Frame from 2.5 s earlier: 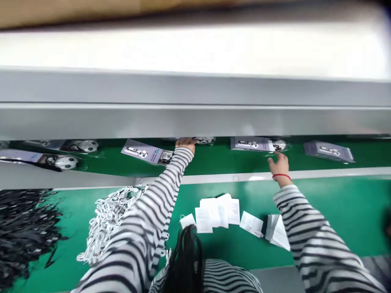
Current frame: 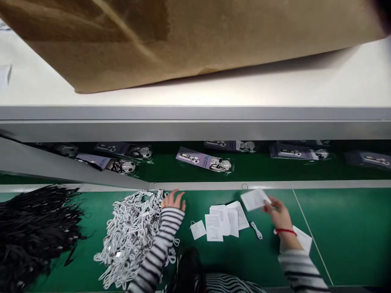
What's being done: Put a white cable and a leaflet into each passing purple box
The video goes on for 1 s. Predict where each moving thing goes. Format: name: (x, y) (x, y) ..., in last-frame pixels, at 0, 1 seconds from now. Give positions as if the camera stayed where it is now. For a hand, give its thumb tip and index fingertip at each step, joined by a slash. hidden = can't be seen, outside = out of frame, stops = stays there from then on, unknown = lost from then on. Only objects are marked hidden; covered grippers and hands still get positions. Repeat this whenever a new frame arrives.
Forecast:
white paper leaflet: (255, 199) (221, 161)
left hand: (181, 201)/(182, 194) (175, 217)/(175, 217)
right hand: (262, 199)/(264, 198) (233, 180)/(237, 172)

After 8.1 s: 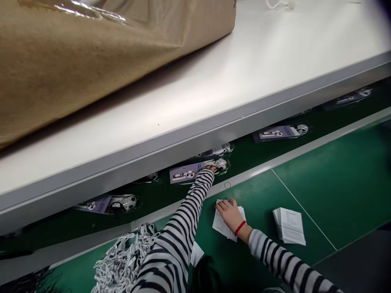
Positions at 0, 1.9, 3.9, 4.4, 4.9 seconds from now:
white paper leaflet: (225, 218) (216, 174) stops
left hand: (213, 168)/(215, 166) (172, 168)/(172, 166) (176, 250)/(173, 239) (174, 253)/(166, 250) (168, 252)/(170, 249)
right hand: (221, 208)/(215, 207) (226, 223)/(223, 213) (210, 155)/(212, 156) (205, 153)/(208, 152) (210, 157)/(217, 150)

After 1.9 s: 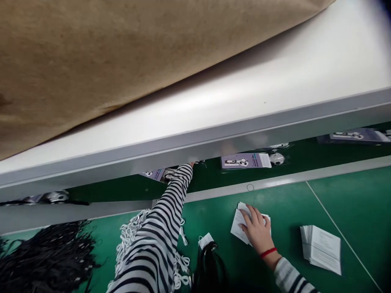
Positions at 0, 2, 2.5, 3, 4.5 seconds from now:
white paper leaflet: hidden (233, 151) (230, 148) (235, 147) (267, 145)
left hand: (195, 158)/(195, 155) (189, 233)/(187, 222) (187, 234)/(179, 230) (182, 233)/(184, 230) (173, 244)/(173, 235)
right hand: (243, 222)/(240, 211) (237, 151)/(238, 152) (230, 148)/(233, 148) (236, 153)/(245, 147) (233, 157)/(238, 154)

